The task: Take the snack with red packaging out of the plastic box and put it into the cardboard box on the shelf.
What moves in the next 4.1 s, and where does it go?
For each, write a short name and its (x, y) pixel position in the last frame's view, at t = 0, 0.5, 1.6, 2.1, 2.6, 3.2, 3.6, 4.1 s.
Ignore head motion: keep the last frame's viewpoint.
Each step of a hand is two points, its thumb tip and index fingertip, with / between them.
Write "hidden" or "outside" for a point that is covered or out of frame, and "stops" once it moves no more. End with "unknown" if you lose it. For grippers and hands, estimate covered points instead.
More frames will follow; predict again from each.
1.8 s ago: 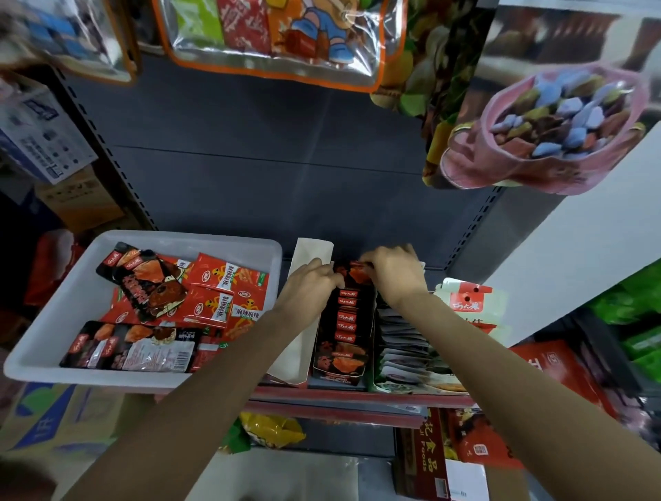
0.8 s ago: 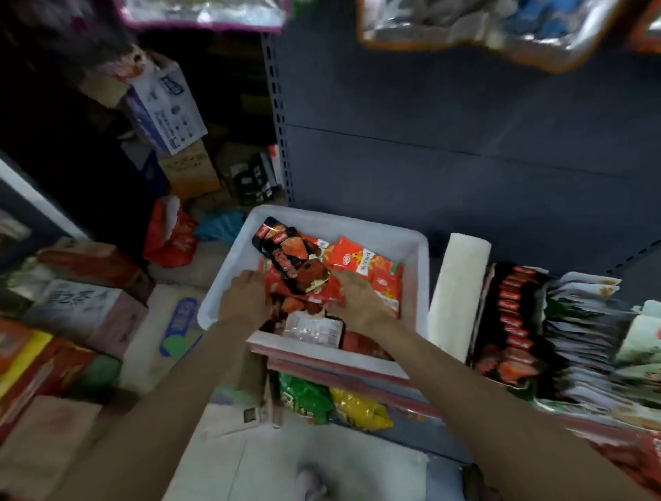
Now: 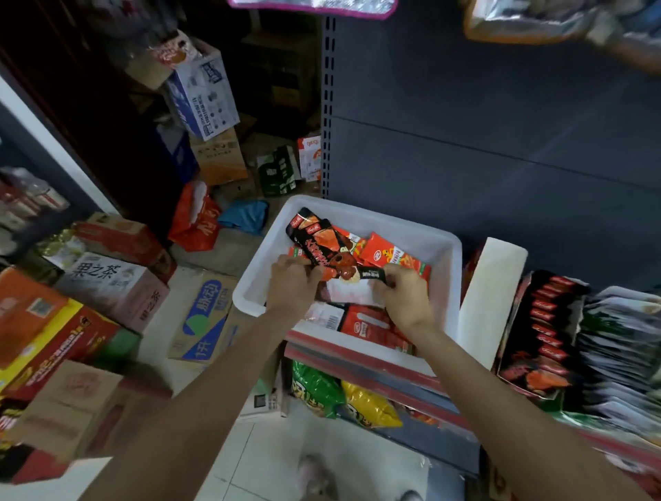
black snack packet: (351, 286) (519, 284) (581, 283) (553, 285) (563, 287) (563, 287) (563, 287) hidden
black snack packet: (323, 315) (323, 315) (323, 315) (323, 315) (323, 315) (329, 283) (442, 262) (658, 262)
left hand: (317, 262)/(308, 267) (527, 277)/(522, 274) (546, 285)/(541, 286) (530, 295)/(539, 278) (357, 279)/(360, 271) (308, 263)/(301, 244) (418, 216)/(424, 217) (554, 279)/(561, 258)
right hand: (375, 278)/(379, 287) (539, 267)/(570, 223) (614, 274)/(619, 279) (593, 289)/(570, 281) (394, 289)/(393, 259) (325, 308)/(338, 259) (442, 260)/(436, 253) (647, 267)/outside

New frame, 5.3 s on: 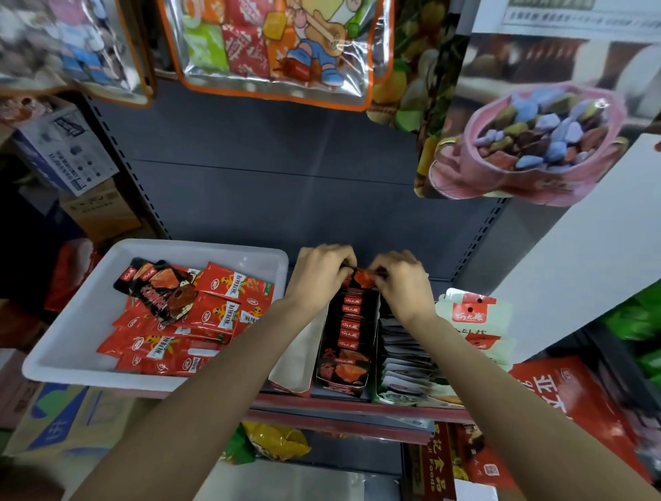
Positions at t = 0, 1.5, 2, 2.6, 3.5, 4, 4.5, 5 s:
black snack packet: (362, 278) (342, 280) (342, 280) hidden hidden hidden hidden hidden
black snack packet: (166, 290) (167, 290) (172, 273) (333, 265) (359, 281) (370, 283) stops
left hand: (348, 267)/(351, 264) (154, 300)/(150, 282) (154, 281)/(157, 285) (308, 269)/(305, 267) (341, 267)/(348, 266) (274, 281)/(275, 270) (144, 303)/(137, 311) (126, 292)/(133, 292)
right hand: (373, 275)/(369, 273) (165, 304)/(179, 283) (174, 281)/(167, 283) (347, 277)/(352, 288) (379, 280)/(372, 276) (298, 286)/(296, 273) (149, 314)/(165, 287) (154, 294)/(155, 292)

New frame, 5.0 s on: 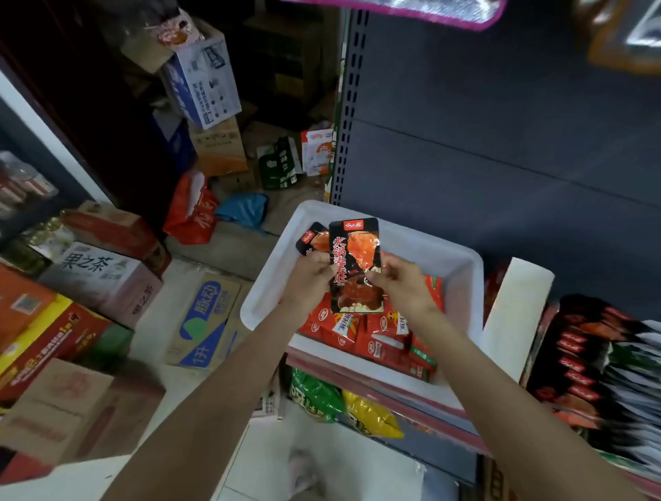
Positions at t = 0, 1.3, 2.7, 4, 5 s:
black snack packet: (355, 265) (629, 331) (604, 316) hidden hidden
black snack packet: (314, 241) (314, 241) (333, 251) (617, 318) (607, 327)
left hand: (335, 264)/(336, 263) (614, 323)/(613, 313) (328, 259)/(316, 267) (575, 306)/(590, 306) (563, 303)/(564, 292)
right hand: (365, 273)/(367, 272) (652, 342)/(645, 336) (366, 318)/(387, 270) (649, 332)/(650, 315) (618, 324)/(607, 307)

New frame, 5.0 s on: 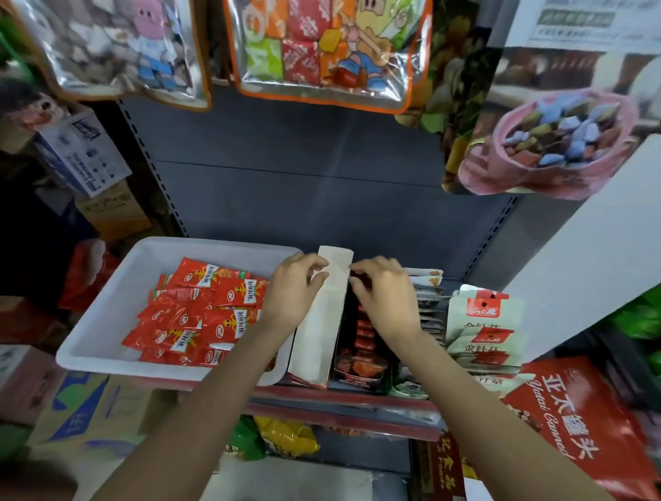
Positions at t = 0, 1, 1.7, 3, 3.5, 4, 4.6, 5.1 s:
black snack packet: (362, 280) (382, 276) stops
red snack packet: (238, 292) (191, 296) (285, 243) (325, 250) (323, 265) (324, 261) (324, 261) hidden
red snack packet: hidden (267, 319) (267, 319) (267, 319) (267, 319) (267, 319) (223, 318) (284, 253)
left hand: (322, 270)/(324, 261) (201, 299)/(195, 302) (288, 236)/(286, 226) (314, 255)/(318, 254) (296, 260)/(319, 246) (240, 279)/(254, 265) (226, 291)/(230, 301) (272, 245)/(284, 244)
right hand: (354, 275)/(351, 264) (208, 321)/(216, 287) (309, 242)/(305, 242) (338, 231)/(337, 234) (332, 251)/(330, 254) (279, 272)/(275, 258) (216, 314)/(220, 300) (308, 243)/(311, 228)

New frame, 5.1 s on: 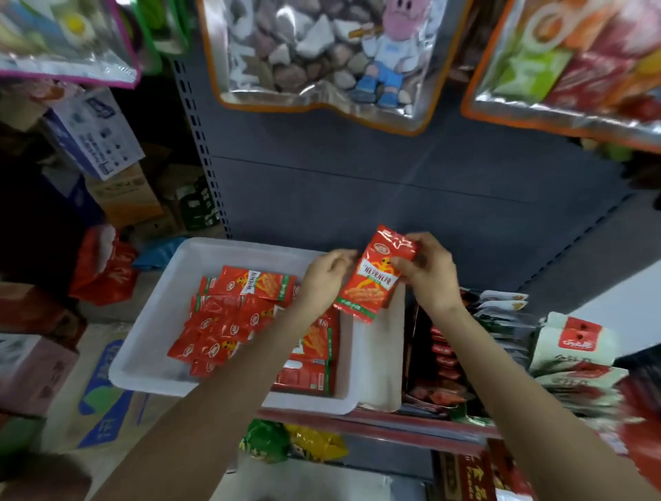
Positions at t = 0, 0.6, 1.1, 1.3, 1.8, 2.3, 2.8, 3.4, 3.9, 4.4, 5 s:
red snack packet: (376, 274) (391, 283) (382, 275) stops
red snack packet: hidden hidden (297, 337) (274, 330) (314, 279) (394, 266) (386, 296) (380, 298) (380, 298) (380, 298) hidden
red snack packet: (255, 284) (255, 284) (255, 284) (255, 284) (255, 284) (255, 284) (255, 284) (255, 284) (265, 283) (339, 260) (398, 308)
left hand: (347, 258)/(356, 257) (373, 285)/(377, 250) (274, 311)/(279, 291) (252, 323)/(264, 301) (309, 254)/(307, 256) (373, 244)/(374, 259) (370, 256)/(375, 265) (253, 321)/(240, 296) (258, 281)/(253, 295) (340, 256)/(320, 243) (375, 291)/(371, 261)
right hand: (392, 260)/(399, 245) (408, 270)/(397, 257) (302, 314)/(306, 284) (293, 349)/(293, 309) (312, 269)/(318, 259) (404, 259)/(407, 251) (403, 273)/(388, 263) (270, 300)/(284, 282) (312, 287)/(309, 286) (374, 280)/(381, 253) (406, 282)/(398, 282)

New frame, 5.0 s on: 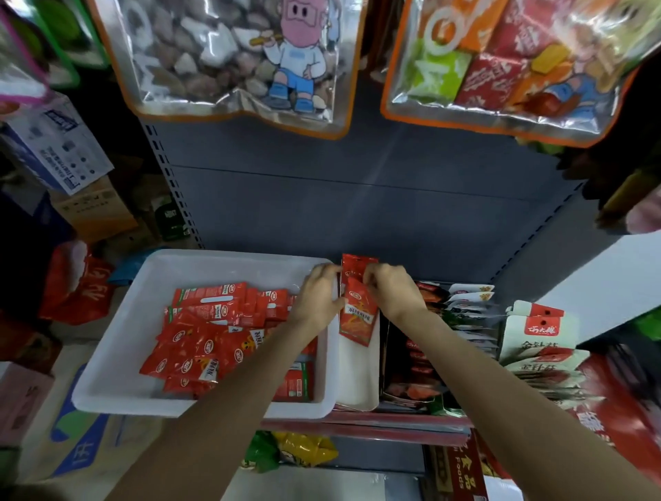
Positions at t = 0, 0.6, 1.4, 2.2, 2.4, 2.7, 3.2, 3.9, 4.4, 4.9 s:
red snack packet: (358, 310) (301, 318) (301, 318) hidden hidden hidden hidden hidden hidden hidden
red snack packet: (251, 341) (251, 341) (307, 280) (359, 306) (355, 315) (347, 324) (347, 324) (347, 324) hidden hidden
red snack packet: hidden hidden hidden (223, 337) (223, 337) (220, 336) (214, 334) (349, 283) (358, 327) (354, 324)
left hand: (345, 293)/(340, 263) (225, 333)/(212, 307) (298, 267)/(296, 268) (340, 297)/(345, 270) (329, 300)/(334, 273) (248, 313)/(255, 296) (204, 335)/(199, 317) (332, 272)/(331, 251) (341, 308)/(338, 278) (229, 337)/(220, 314)
right hand: (374, 282)/(367, 283) (255, 337)/(261, 299) (318, 268)/(324, 265) (379, 288)/(374, 271) (384, 311)/(373, 281) (276, 325)/(278, 299) (240, 337)/(243, 330) (357, 292)/(363, 275) (376, 294)/(365, 294) (246, 353)/(251, 302)

